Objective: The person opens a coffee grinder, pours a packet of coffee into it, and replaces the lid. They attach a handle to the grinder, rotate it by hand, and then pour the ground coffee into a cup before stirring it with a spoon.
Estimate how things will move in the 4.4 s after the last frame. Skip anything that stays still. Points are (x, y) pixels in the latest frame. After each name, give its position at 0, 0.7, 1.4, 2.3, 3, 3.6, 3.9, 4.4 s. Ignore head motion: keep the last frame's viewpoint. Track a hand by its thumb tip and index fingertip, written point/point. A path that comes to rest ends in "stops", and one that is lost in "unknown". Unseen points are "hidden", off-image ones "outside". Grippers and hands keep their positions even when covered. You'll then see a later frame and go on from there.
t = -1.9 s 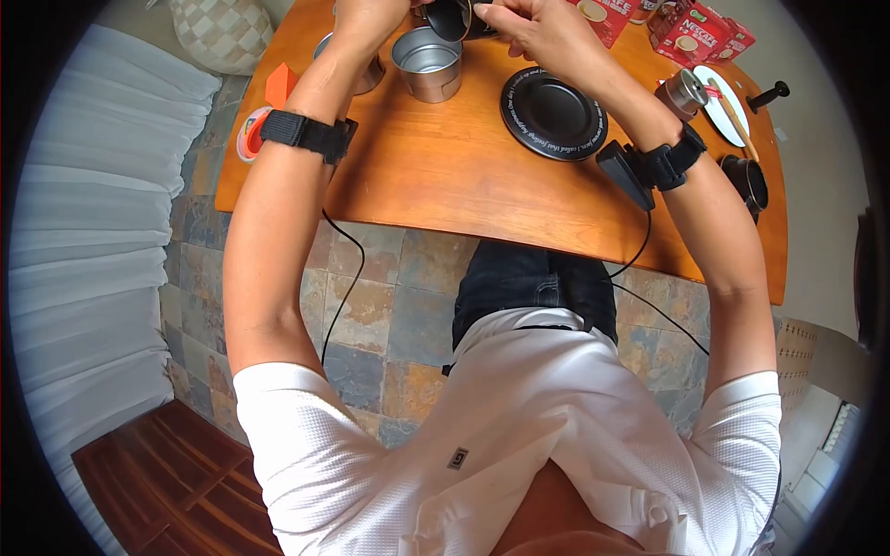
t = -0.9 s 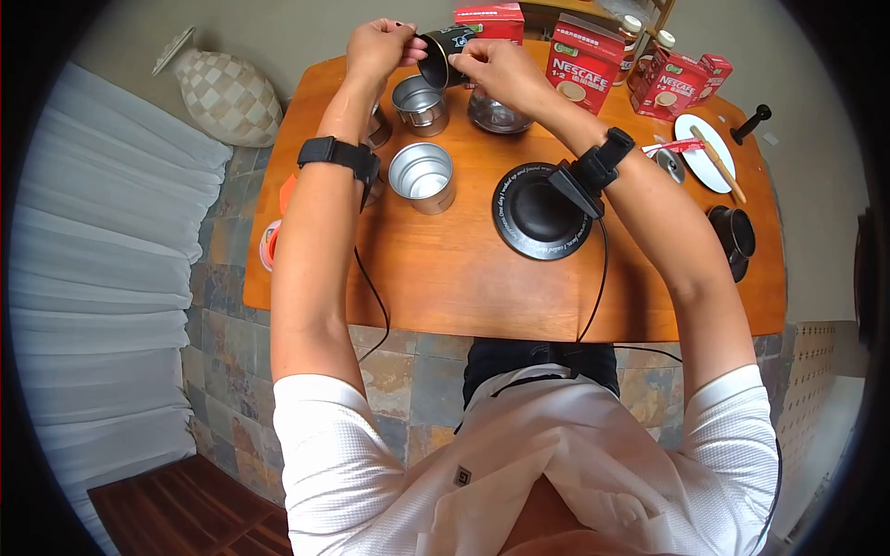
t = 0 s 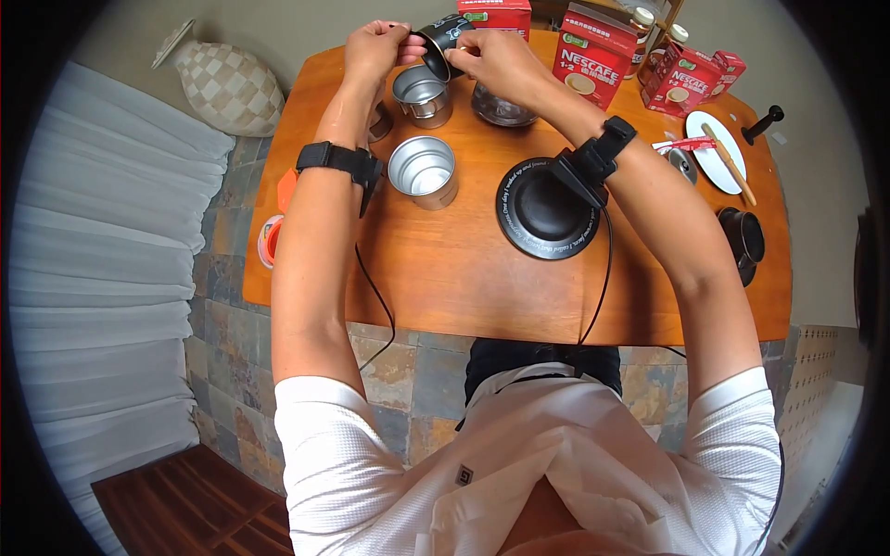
black patterned cup with gold handle: (444, 46) (441, 46) (443, 47) (545, 191) (547, 198) stops
black-handled gold spoon: (410, 32) (410, 36) (412, 35) (554, 168) (573, 163) (565, 166) (566, 179) (566, 179)
left hand: (408, 23)/(409, 30) (403, 27)/(405, 32) (408, 25)/(409, 31) (573, 138)/(559, 145) (584, 161)/(572, 154) (574, 161)/(563, 146) (566, 213)/(562, 197) (420, 276)/(428, 266)
right hand: (448, 52)/(465, 59) (445, 55)/(460, 56) (445, 54)/(460, 56) (596, 200)/(595, 223) (600, 208)/(588, 222) (743, 284)/(736, 279) (753, 285)/(744, 272) (751, 269)/(740, 266)

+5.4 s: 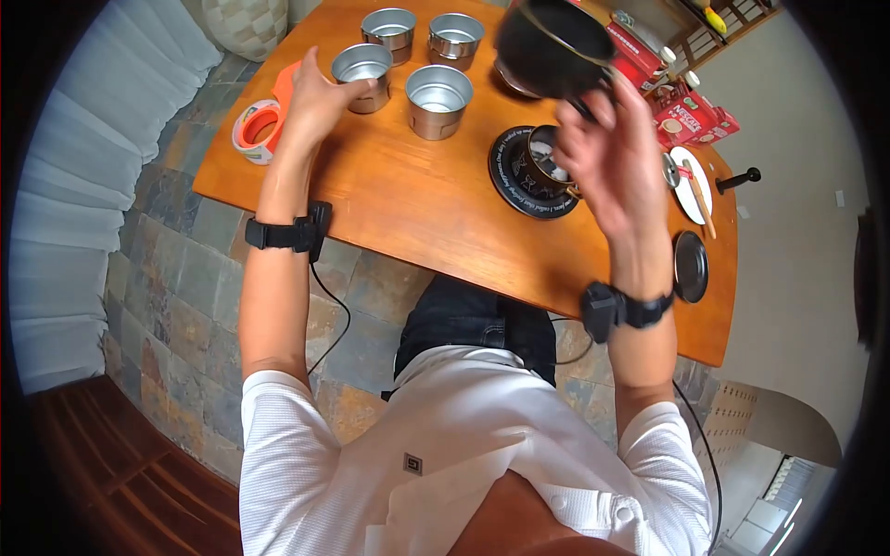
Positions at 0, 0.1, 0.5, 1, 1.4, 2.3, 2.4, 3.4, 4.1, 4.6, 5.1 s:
plain black cup: (553, 49) (492, 23) (418, 15) (399, 26) (401, 25) (401, 27) (401, 27) (396, 26) outside outside outside
left hand: (371, 80)/(311, 49) (375, 92)/(311, 61) (387, 87)/(335, 56) (381, 85)/(343, 61) (382, 87)/(342, 63) (381, 88)/(341, 65) (381, 88)/(340, 64) (382, 88)/(340, 63) (326, 172)/(312, 182) (329, 162)/(316, 175) (327, 161)/(316, 176)
right hand: (627, 81)/(611, 117) (555, 28)/(545, 65) (431, 6)/(437, 32) (398, 22)/(419, 44) (398, 26)/(424, 44) (397, 31)/(422, 45) (395, 31)/(422, 45) (390, 31)/(418, 42) outside/(450, 4) outside outside

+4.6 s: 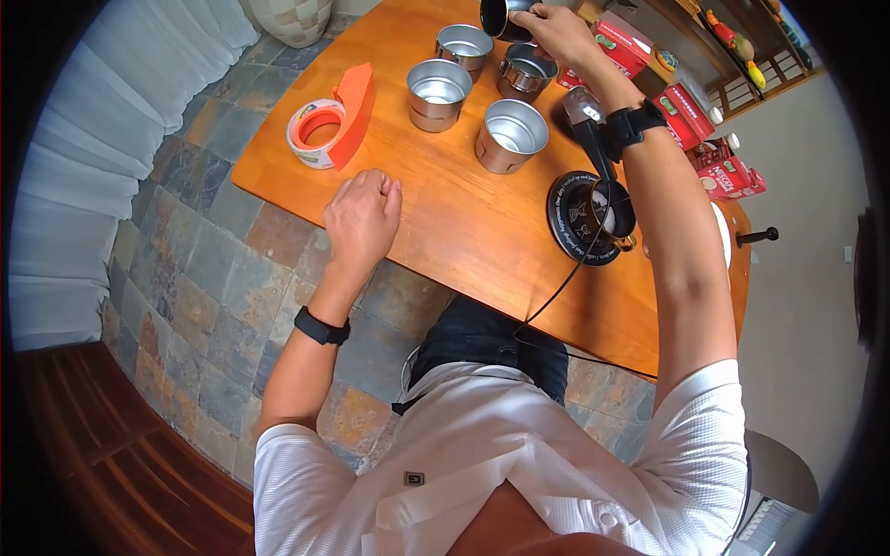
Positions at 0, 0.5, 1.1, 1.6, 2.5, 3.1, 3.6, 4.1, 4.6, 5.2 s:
plain black cup: (509, 17) (503, 19) (501, 18) (502, 17) (506, 15) (732, 193) (724, 337) (716, 319) stops
left hand: (396, 182)/(380, 193) (393, 181)/(379, 194) (391, 184)/(379, 194) (391, 181)/(378, 195) (391, 182)/(378, 194) (380, 185)/(368, 196) (427, 192)/(419, 207) (431, 200)/(422, 212) (428, 201)/(421, 212) (501, 183)/(452, 130)
right hand: (518, 13)/(530, 25) (511, 18)/(524, 27) (508, 21)/(523, 28) (504, 22)/(520, 28) (519, 10)/(523, 23) (787, 270)/(759, 284) (735, 362)/(722, 372) (730, 344)/(715, 348) (723, 343)/(704, 347) (716, 357)/(715, 349)

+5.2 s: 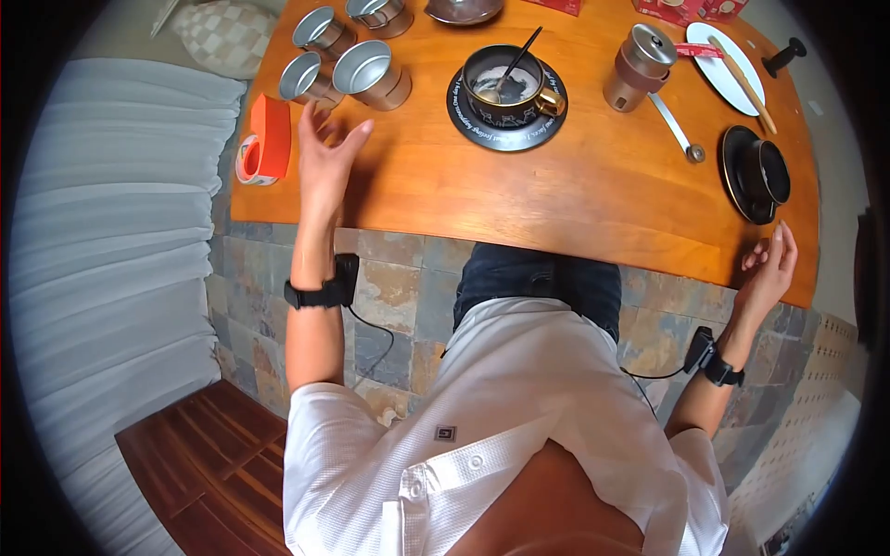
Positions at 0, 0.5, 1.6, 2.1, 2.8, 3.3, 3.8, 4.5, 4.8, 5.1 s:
stainless steel cup: (373, 76) (373, 75) (351, 82) (343, 78) (344, 89) (346, 86) outside outside stops
left hand: (364, 121)/(316, 105) (395, 76)/(346, 64) (377, 83)/(314, 64) (364, 75)/(318, 59) (365, 90)/(311, 73) (372, 84)/(315, 71) (438, 2)/outside outside outside outside
right hand: (778, 229)/(777, 218) (754, 229)/(750, 221) (750, 226)/(746, 221) stops

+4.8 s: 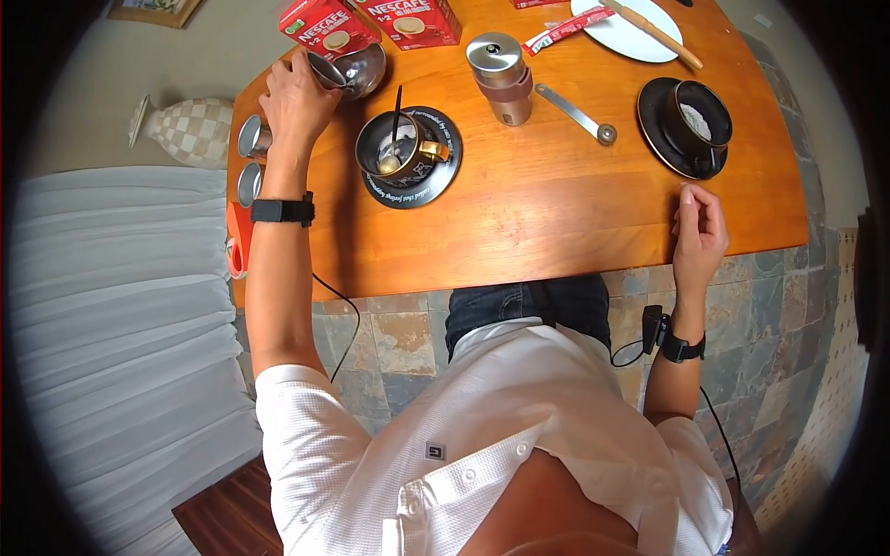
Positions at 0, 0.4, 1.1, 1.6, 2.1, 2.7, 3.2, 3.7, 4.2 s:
stainless steel cup: (321, 76) (321, 73) (303, 181) stops
stainless steel cup: (253, 185) (253, 185) (253, 185) (253, 185) (255, 188) (233, 206) (229, 225) stops
left hand: (330, 87)/(305, 49) (329, 86)/(303, 46) (311, 184)/(281, 173) (269, 210)/(230, 217) (272, 183)/(253, 181) (241, 196)/(231, 199) (238, 214)/(221, 221) (234, 217)/(214, 223) (236, 211)/(214, 220)

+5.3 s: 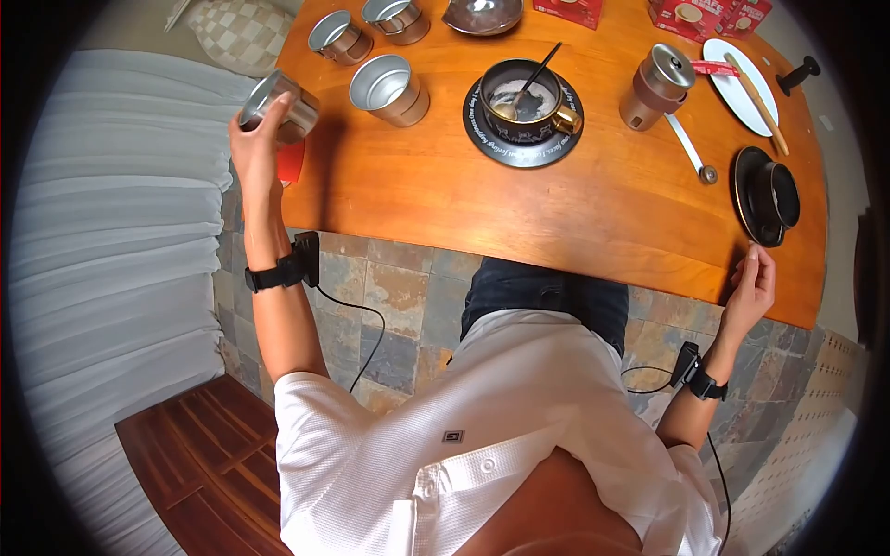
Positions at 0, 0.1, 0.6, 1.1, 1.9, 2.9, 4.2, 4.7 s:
stainless steel cup: (280, 107) (283, 102) (325, 7) outside outside (316, 110) (343, 123) (343, 123)
left hand: (291, 98)/(261, 105) (289, 92)/(268, 98) (354, 9)/outside (461, 2)/outside outside (335, 111)/(295, 106) (420, 12)/(379, 31) (426, 20)/(382, 31)

